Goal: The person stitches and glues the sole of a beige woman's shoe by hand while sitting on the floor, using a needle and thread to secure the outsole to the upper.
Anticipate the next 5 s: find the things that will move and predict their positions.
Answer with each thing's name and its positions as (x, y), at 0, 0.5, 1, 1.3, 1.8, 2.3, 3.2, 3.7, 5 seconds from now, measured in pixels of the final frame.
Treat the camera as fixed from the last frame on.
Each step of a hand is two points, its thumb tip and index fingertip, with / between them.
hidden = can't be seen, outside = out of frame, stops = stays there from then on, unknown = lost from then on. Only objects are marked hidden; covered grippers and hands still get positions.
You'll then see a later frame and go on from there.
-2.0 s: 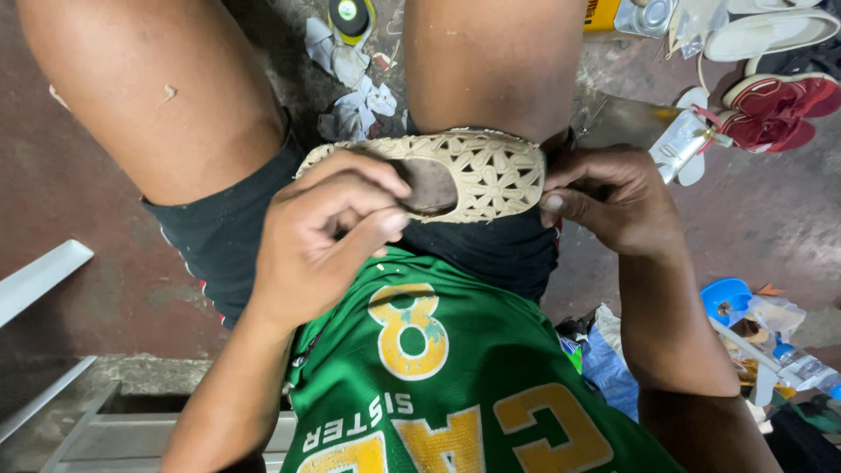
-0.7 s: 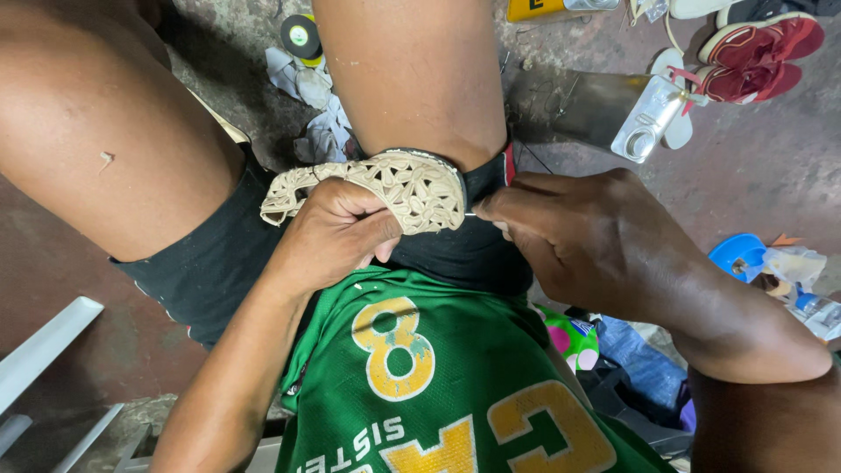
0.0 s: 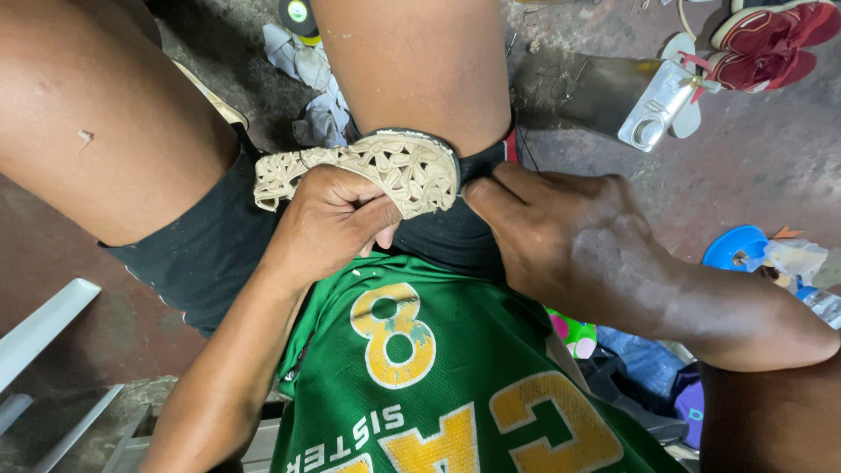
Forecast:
beige cut-out shoe: (368, 171) (371, 171) (380, 179) (378, 178) (373, 170) (350, 186) stops
wooden-handled stitching awl: hidden hidden hidden (496, 194) (515, 207) (535, 221) (633, 215) (500, 250) (486, 252)
thin dark thread: hidden hidden hidden hidden hidden (455, 230) (494, 241) (426, 272) hidden
left hand: (398, 206)/(389, 234) (388, 200)/(380, 229) (397, 205)/(388, 231) (394, 203)/(393, 222) (380, 204)/(375, 174) (449, 265)/(427, 241) (411, 289)/(404, 233) (464, 292)/(449, 181) (431, 269)/(420, 230)
right hand: (509, 215)/(493, 212) (493, 198)/(484, 192) (474, 211)/(518, 196) (472, 214)/(541, 189) (513, 186)/(580, 174) (486, 251)/(553, 218) (621, 266)/(627, 257) (456, 285)/(461, 256) (471, 270)/(437, 206)

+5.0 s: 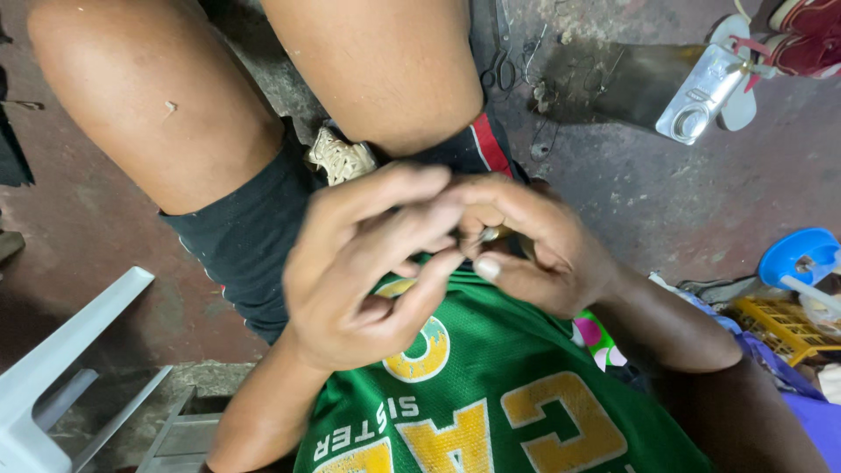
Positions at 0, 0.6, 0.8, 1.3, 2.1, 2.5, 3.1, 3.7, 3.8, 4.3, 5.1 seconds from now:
beige cut-out shoe: (342, 158) (372, 170) (377, 168) (402, 163) (400, 161) (385, 167) (396, 163) (408, 159) (401, 162) (406, 168) (411, 159)
wooden-handled stitching awl: (491, 235) (494, 183) (527, 155) (540, 142) (535, 158) (522, 156) (519, 153) (530, 151) (525, 153) (520, 209) (505, 173)
thin dark thread: hidden hidden (356, 153) (397, 149) (337, 191) (243, 232) (364, 233) (325, 258) hidden hidden hidden
left hand: (433, 248)/(414, 204) (377, 227)/(385, 192) (401, 228)/(393, 198) (363, 177)/(360, 149) (210, 182)/(207, 266) (157, 210)/(134, 222) (374, 176)/(364, 172) (288, 202)/(354, 183) (329, 213)/(379, 180) (383, 171)/(359, 183) (379, 160)/(348, 185)
right hand: (478, 253)/(442, 190) (437, 236)/(421, 135) (482, 185)/(480, 98) (504, 171)/(498, 81) (458, 181)/(469, 89) (462, 186)/(475, 92) (459, 191)/(467, 93) (468, 189)/(476, 90) (460, 192)/(467, 89) (490, 229)/(520, 108) (433, 231)/(469, 102)

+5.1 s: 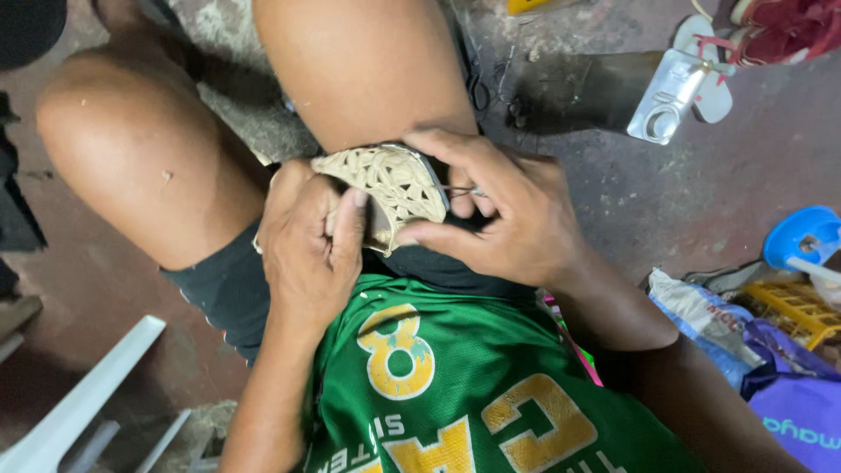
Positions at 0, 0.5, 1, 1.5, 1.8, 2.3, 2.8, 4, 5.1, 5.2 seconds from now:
beige cut-out shoe: (378, 191) (380, 203) (372, 209) (374, 215) (347, 222) (308, 242) (309, 239) (337, 198) (333, 195) (341, 204)
wooden-handled stitching awl: (470, 192) (519, 193) (572, 155) (564, 137) (466, 200) (371, 256) (298, 300) (383, 229) (403, 217) (410, 217)
thin dark thread: hidden hidden (467, 156) (466, 167) (430, 187) (474, 167) (452, 173) hidden hidden hidden
left hand: (357, 191)/(332, 216) (301, 236)/(331, 239) (401, 229)/(385, 226) (381, 232)/(381, 215) (353, 264)/(363, 188) (248, 292)/(319, 187) (254, 292)/(325, 185) (386, 240)/(372, 207) (399, 227)/(389, 210) (411, 241)/(398, 223)
right hand: (411, 251)/(429, 132) (457, 223)/(497, 203) (546, 180)/(522, 199) (535, 155)/(523, 186) (515, 182)/(448, 190) (423, 250)/(400, 222) (350, 294)/(306, 289) (438, 239)/(387, 218) (455, 233)/(410, 211) (475, 242)/(426, 220)

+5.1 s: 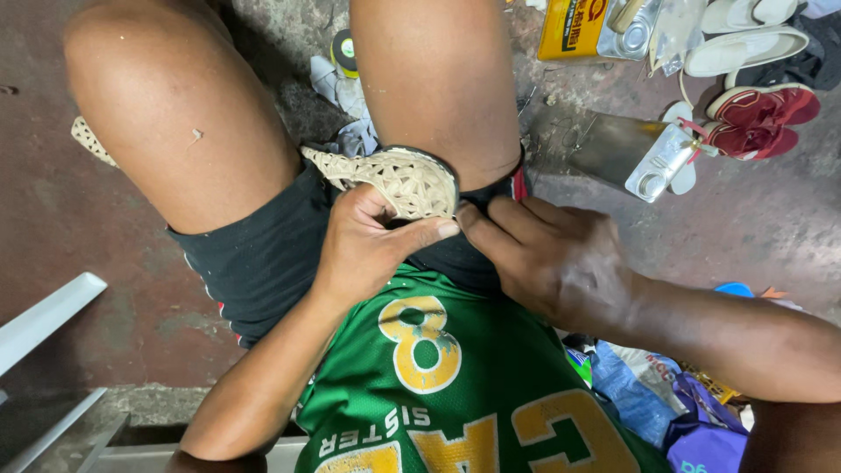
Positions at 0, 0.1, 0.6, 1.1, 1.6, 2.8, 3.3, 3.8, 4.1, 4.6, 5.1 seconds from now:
beige cut-out shoe: (392, 181) (397, 192) (399, 182) (401, 184) (398, 178) (428, 179) (429, 174) (423, 180) (425, 175) (420, 174) (413, 173)
wooden-handled stitching awl: (457, 218) (464, 220) (497, 227) (533, 235) (535, 226) (600, 199) (603, 187) (541, 202) (599, 217) hidden hidden
thin dark thread: hidden hidden hidden hidden hidden (348, 223) (386, 209) (429, 195) (424, 197) hidden hidden
left hand: (452, 227)/(444, 209) (461, 243)/(453, 223) (480, 248)/(470, 225) (475, 232)/(468, 213) (472, 227)/(462, 207) (245, 250)/(251, 248) (442, 210)/(434, 190) (410, 200)/(423, 201) (445, 198)/(439, 203) (444, 209)/(423, 227) (442, 207)/(418, 227)
right hand: (505, 244)/(468, 214) (521, 257)/(482, 226) (529, 238)/(507, 218) (513, 232)/(500, 219) (503, 221)/(492, 214) (550, 198)/(549, 194) (555, 193)/(554, 189) (549, 204)/(537, 194) (562, 206)/(546, 191) (562, 210)/(544, 194) (538, 206)/(532, 194)

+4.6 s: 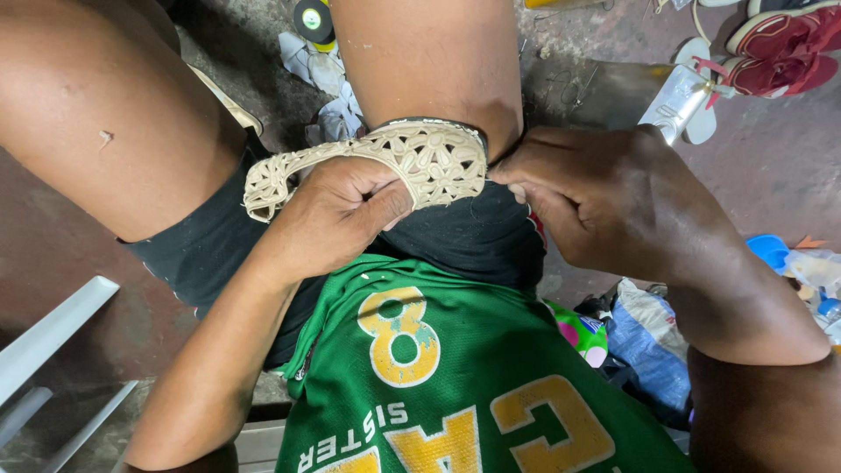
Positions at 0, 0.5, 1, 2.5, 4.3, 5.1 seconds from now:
beige cut-out shoe: (374, 160) (368, 159) (378, 161) (350, 176) (350, 176) (343, 197)
wooden-handled stitching awl: hidden hidden hidden (505, 229) hidden (484, 230)
thin dark thread: hidden hidden hidden (500, 232) (498, 257) (426, 241)
left hand: (408, 195)/(390, 215) (407, 193)/(385, 215) (399, 194)/(381, 207) (484, 217)/(486, 204) (529, 261)/(534, 130) (352, 242)/(324, 203)
right hand: (527, 188)/(503, 172) (500, 185)/(491, 172) (489, 198)/(504, 180) (491, 251)/(526, 216) outside (422, 280)/(426, 179)

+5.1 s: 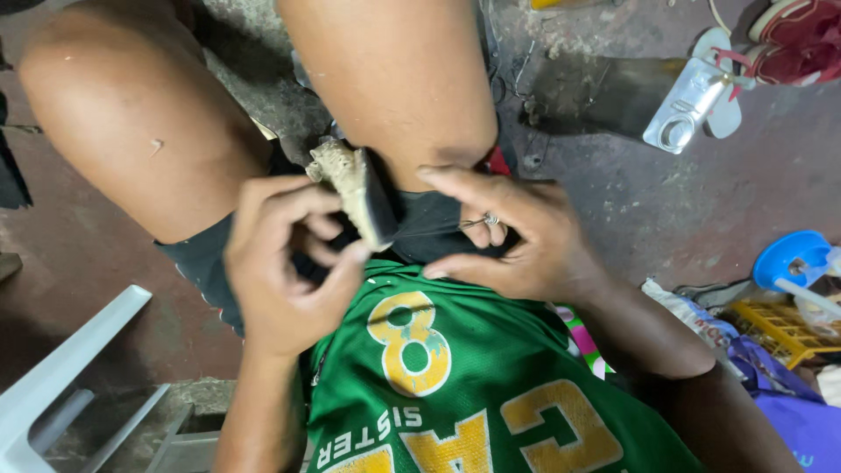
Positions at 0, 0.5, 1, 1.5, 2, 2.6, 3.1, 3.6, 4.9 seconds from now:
beige cut-out shoe: (352, 192) (380, 150) (386, 157) (397, 147) (390, 152) (378, 163) (386, 156) (392, 155) (382, 154)
wooden-handled stitching awl: (490, 219) hidden hidden hidden (533, 156) (516, 173) (531, 162) stops
thin dark thread: (434, 233) hidden hidden hidden hidden (293, 213) (528, 140) stops
left hand: (362, 235)/(334, 198) (398, 219)/(394, 179) (387, 231)/(371, 192) (341, 171)/(340, 154) (316, 202)/(334, 210) (217, 214)/(187, 268) (301, 206)/(281, 206) (364, 144)/(356, 130) (388, 160)/(369, 149)
right hand: (431, 271)/(431, 171) (475, 192)/(479, 128) (486, 177)/(492, 109) (482, 173)/(489, 102) (477, 184)/(483, 113) (458, 185)/(470, 110) (471, 183)/(481, 111) (472, 180)/(482, 107) (471, 180)/(482, 103)

